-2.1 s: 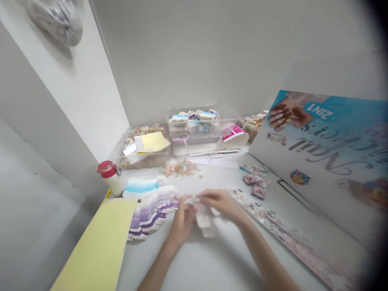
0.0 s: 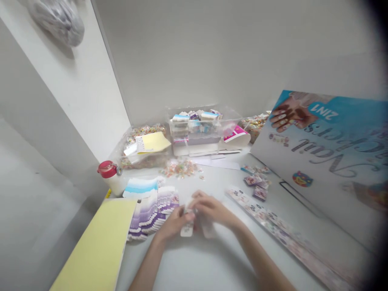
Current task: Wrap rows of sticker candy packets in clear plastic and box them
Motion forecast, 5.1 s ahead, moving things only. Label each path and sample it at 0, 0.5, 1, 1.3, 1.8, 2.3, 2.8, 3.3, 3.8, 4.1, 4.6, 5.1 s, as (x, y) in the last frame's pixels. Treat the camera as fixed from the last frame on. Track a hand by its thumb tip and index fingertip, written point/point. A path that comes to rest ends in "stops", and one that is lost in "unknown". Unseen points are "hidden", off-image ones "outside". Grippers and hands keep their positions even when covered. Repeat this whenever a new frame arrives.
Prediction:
small white sticker candy packet: (188, 222) (191, 211) (191, 218) (189, 219) (188, 226) (188, 239) stops
small white sticker candy packet: hidden hidden hidden hidden (162, 177) (164, 170) (188, 205) (203, 221) (206, 219) (203, 220) (202, 218) (195, 226)
left hand: (195, 214)/(196, 215) (199, 219)/(188, 201) (193, 211)/(188, 206) (190, 209)/(187, 206) (194, 212)/(196, 215) (180, 200)/(183, 197) (190, 205)/(190, 195) (202, 217)/(202, 223) (204, 219)/(200, 204) (199, 213)/(198, 208) (197, 212)/(192, 202) (197, 217)/(197, 213)
right hand: (195, 205)/(192, 213) (194, 208)/(191, 201) (192, 205)/(192, 205) (192, 206)/(191, 212) (161, 182)/(161, 179) (174, 170)/(174, 173) (195, 203)/(194, 193) (204, 200)/(205, 213) (205, 213)/(197, 199) (201, 204)/(198, 206) (198, 205)/(200, 210) (179, 182)/(173, 179)

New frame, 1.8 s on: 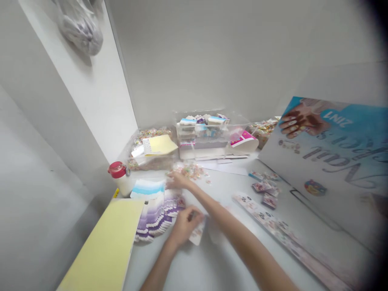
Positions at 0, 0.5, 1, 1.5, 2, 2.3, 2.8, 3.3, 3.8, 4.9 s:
small white sticker candy packet: (198, 230) (197, 242) (197, 242) (197, 242) (197, 242) (197, 242) (197, 242) (197, 242) (197, 242) hidden
small white sticker candy packet: (170, 179) (174, 172) (199, 207) (215, 224) (218, 223) (215, 223) (214, 221) (206, 229) (203, 238) (203, 238)
small white sticker candy packet: hidden hidden hidden hidden hidden hidden hidden hidden (172, 179) (204, 230)
left hand: (202, 216)/(203, 219) (187, 202)/(190, 200) (199, 208)/(197, 199) (211, 221)/(210, 228) (213, 224)/(207, 208) (207, 217)/(206, 212) (206, 216)/(199, 205) (204, 221)/(205, 217) (192, 206)/(195, 208) (215, 223)/(210, 222)
right hand: (167, 184)/(167, 181) (181, 173)/(181, 176) (203, 207)/(202, 196) (213, 204)/(213, 218) (214, 217)/(205, 202) (210, 208)/(206, 210) (207, 208)/(209, 214) (186, 185)/(180, 182) (172, 174)/(173, 175) (207, 212)/(213, 226)

